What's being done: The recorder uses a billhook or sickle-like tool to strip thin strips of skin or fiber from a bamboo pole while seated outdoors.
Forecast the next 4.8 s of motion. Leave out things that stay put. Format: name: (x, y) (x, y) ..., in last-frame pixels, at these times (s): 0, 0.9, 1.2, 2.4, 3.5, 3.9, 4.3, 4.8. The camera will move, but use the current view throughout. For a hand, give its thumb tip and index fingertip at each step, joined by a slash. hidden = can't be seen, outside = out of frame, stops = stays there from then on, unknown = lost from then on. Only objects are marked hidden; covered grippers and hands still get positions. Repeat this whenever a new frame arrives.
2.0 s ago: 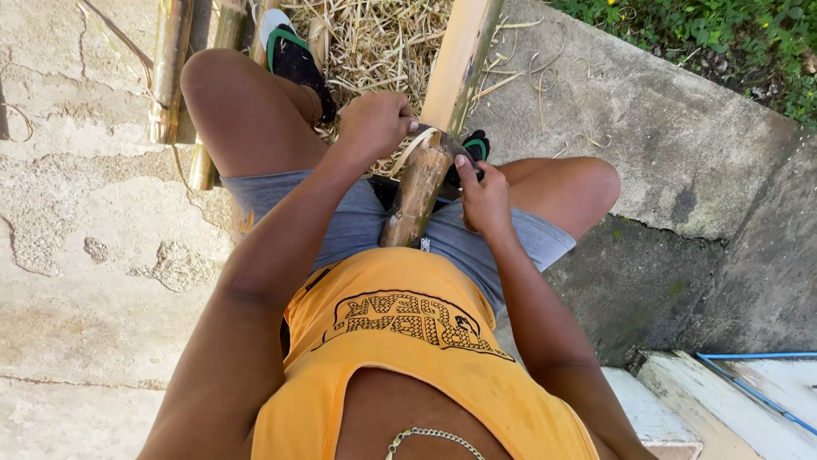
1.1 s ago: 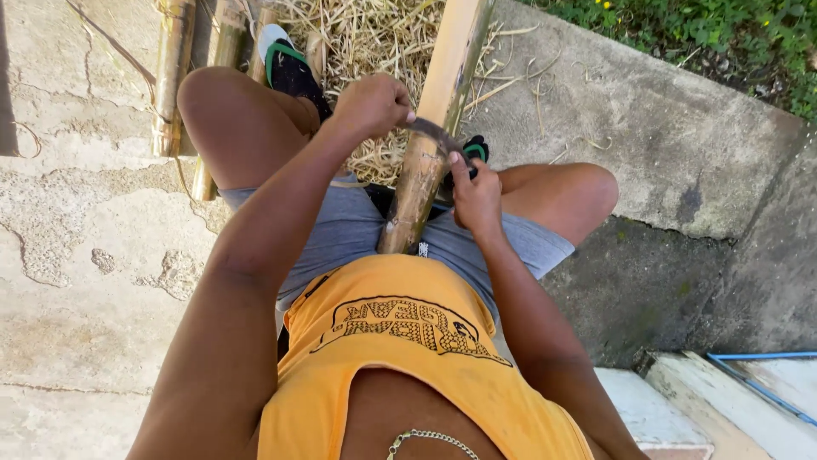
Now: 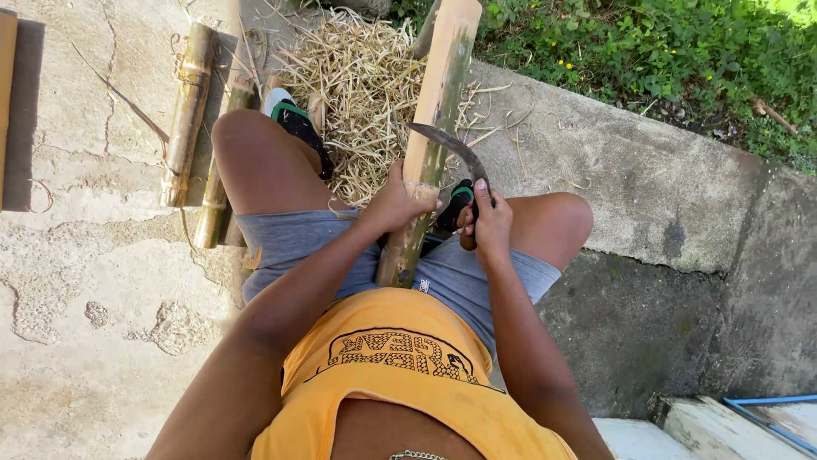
curved sickle with dark handle: (468, 157) (474, 29) (457, 103) (451, 120) (455, 79) (447, 121) (432, 203) (464, 77)
left hand: (439, 207)/(410, 158) (445, 8)/(434, 10) (427, 73)/(419, 78) (422, 98)/(412, 104) (425, 62)/(418, 64) (416, 103)/(410, 108) (395, 192)/(395, 192) (432, 59)/(424, 62)
right hand: (485, 182)/(475, 204) (480, 39)/(492, 72) (468, 100)/(476, 128) (456, 133)/(466, 155) (462, 90)/(478, 117) (455, 132)/(469, 154) (444, 208)/(453, 228) (470, 91)/(474, 116)

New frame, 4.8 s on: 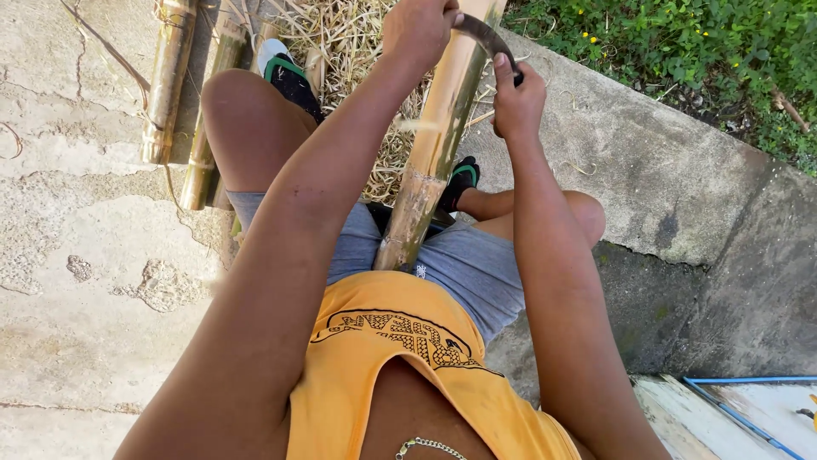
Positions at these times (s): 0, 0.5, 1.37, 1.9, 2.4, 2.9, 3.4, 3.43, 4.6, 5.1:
curved sickle with dark handle: (492, 40) (459, 125) (443, 160) (445, 162) (442, 172) (441, 169) (443, 164) (439, 169) (439, 157) (438, 155)
left hand: (458, 16)/(449, 18) (425, 103)/(414, 108) (417, 139)/(406, 137) (415, 135)/(409, 136) (409, 157)/(400, 158) (410, 149)/(401, 150) (412, 144)/(403, 145) (413, 147)/(404, 147) (408, 136)/(402, 139) (408, 140)/(402, 139)
right hand: (496, 57)/(497, 86) (465, 136)/(475, 157) (454, 172)/(455, 195) (453, 172)/(455, 197) (451, 192)/(453, 212) (449, 181)/(459, 203) (445, 176)/(450, 199) (446, 179)/(451, 199) (445, 171)/(457, 193) (444, 167)/(458, 182)

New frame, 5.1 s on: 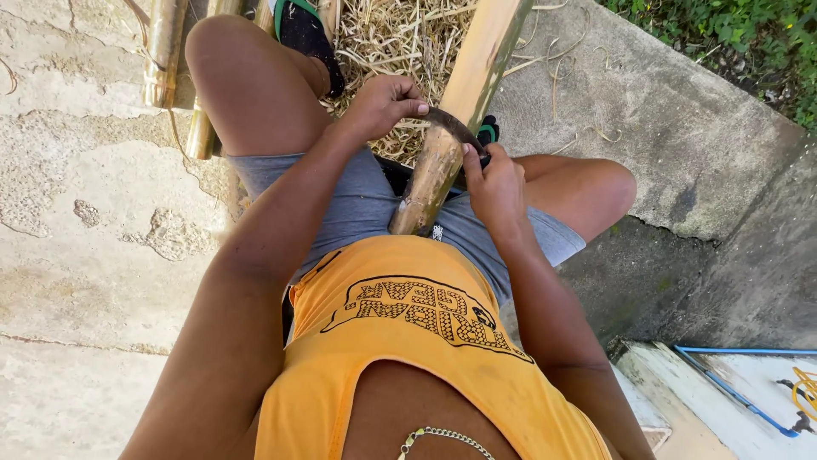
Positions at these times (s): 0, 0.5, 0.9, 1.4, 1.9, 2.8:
curved sickle with dark handle: (458, 129) (460, 138) (450, 166) (461, 146) (466, 125) (451, 185)
left hand: (427, 109)/(419, 107) (428, 117)/(421, 115) (418, 147)/(411, 141) (426, 124)/(415, 126) (434, 99)/(421, 101) (413, 178)/(398, 176)
right hand: (465, 145)/(478, 161) (468, 159)/(477, 161) (460, 178)/(469, 177) (467, 166)/(470, 185) (471, 147)/(474, 168) (456, 200)/(459, 216)

